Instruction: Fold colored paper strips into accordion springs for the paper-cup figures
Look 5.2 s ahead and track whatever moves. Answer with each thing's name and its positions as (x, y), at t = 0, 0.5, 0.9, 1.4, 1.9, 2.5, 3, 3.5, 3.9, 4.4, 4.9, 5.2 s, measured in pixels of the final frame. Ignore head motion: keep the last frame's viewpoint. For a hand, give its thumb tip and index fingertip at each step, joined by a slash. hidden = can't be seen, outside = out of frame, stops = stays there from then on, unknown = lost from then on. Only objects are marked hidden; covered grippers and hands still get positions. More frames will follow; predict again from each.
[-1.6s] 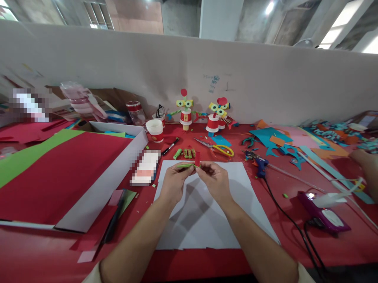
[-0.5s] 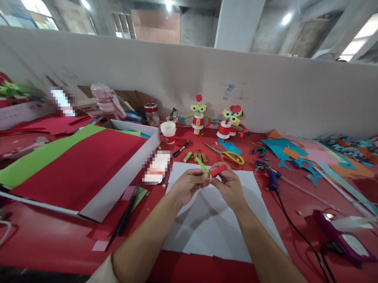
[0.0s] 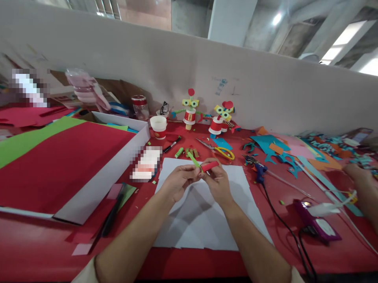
left hand: (204, 170)/(200, 173) (203, 166)/(199, 166) (204, 170)/(204, 164) (205, 168)/(203, 163) (203, 165)/(202, 167) (203, 165)/(200, 166) (202, 165)/(200, 166) (203, 166)/(201, 165) (202, 166)/(200, 166) (201, 166)/(198, 166) (202, 168)/(199, 169) (198, 171)/(199, 169)
right hand: (200, 172)/(200, 172) (201, 170)/(199, 165) (204, 168)/(204, 166) (206, 167)/(206, 165) (203, 167)/(203, 168) (203, 166)/(203, 168) (202, 167)/(203, 168) (206, 164)/(204, 169) (205, 165)/(204, 170) (203, 169)/(201, 170) (201, 169)/(201, 167) (203, 168)/(202, 166)

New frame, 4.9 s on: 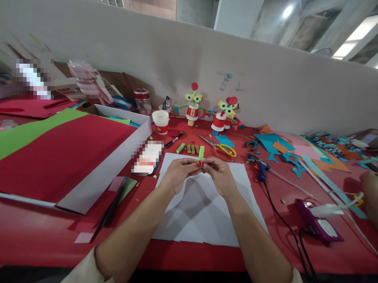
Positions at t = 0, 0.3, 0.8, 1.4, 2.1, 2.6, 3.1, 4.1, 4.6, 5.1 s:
left hand: (203, 164)/(200, 165) (199, 166)/(200, 165) (204, 163)/(203, 162) (198, 163)/(198, 162) (202, 167)/(198, 157) (203, 164)/(196, 155) (205, 167)/(200, 159) (201, 162)/(195, 161) (202, 162)/(200, 162) (203, 162)/(202, 163)

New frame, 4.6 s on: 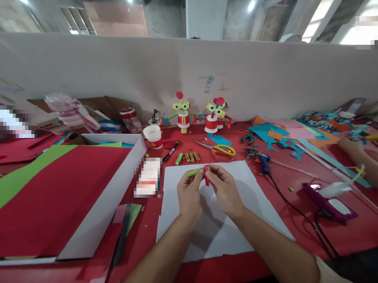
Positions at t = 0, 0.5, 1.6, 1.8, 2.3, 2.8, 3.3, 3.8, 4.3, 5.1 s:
left hand: (204, 170)/(202, 171) (204, 170)/(204, 171) (204, 170)/(208, 165) (209, 177)/(208, 170) (207, 174)/(204, 165) (206, 176)/(205, 170) (204, 173)/(203, 167) (205, 172)/(203, 166) (206, 174)/(203, 165) (208, 175)/(204, 168)
right hand: (207, 171)/(207, 169) (207, 170)/(207, 168) (209, 171)/(208, 173) (208, 180)/(206, 177) (208, 175)/(208, 169) (208, 174)/(204, 170) (207, 174)/(203, 174) (206, 171)/(207, 167) stops

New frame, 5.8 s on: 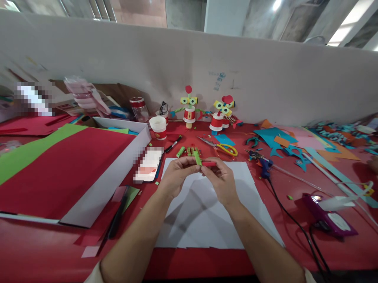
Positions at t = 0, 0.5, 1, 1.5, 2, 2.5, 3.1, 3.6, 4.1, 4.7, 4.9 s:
left hand: (202, 168)/(201, 162) (202, 167)/(201, 162) (198, 167)/(186, 161) (204, 167)/(204, 161) (201, 166)/(198, 165) (198, 167)/(197, 159) (202, 170)/(201, 164) (202, 167)/(197, 161) (205, 168)/(201, 164) (205, 166)/(199, 160) (204, 166)/(199, 160)
right hand: (202, 168)/(203, 162) (203, 167)/(203, 164) (199, 170)/(198, 165) (205, 169)/(202, 163) (203, 170)/(201, 167) (198, 173)/(199, 162) (199, 174)/(200, 170) (201, 175)/(204, 160) (205, 165)/(206, 168) (207, 162)/(208, 165) (208, 162)/(208, 166)

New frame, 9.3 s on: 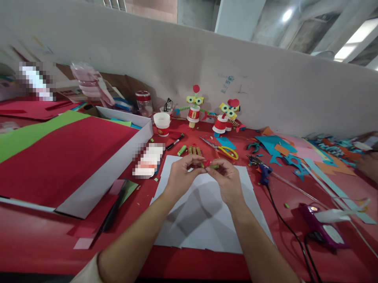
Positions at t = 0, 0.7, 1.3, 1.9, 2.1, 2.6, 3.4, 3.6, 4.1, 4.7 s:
red and green interfolded paper strips: (207, 164) (201, 166) (205, 163) (210, 165) (208, 165) (202, 165) (202, 168) (201, 168) (206, 173) (203, 170)
left hand: (206, 170)/(204, 159) (194, 169)/(195, 162) (202, 166)/(202, 155) (211, 170)/(210, 159) (210, 169)/(209, 159) (203, 166)/(205, 162) (205, 167)/(207, 165) (207, 166)/(206, 165) (206, 167)/(206, 165) (202, 165)/(201, 165)
right hand: (207, 168)/(211, 166) (202, 171)/(200, 163) (206, 168)/(205, 162) (209, 168)/(212, 162) (208, 168)/(210, 162) (210, 167)/(208, 169) (210, 166)/(207, 170) (208, 166)/(208, 169) (210, 165)/(209, 166) (206, 172)/(201, 169)

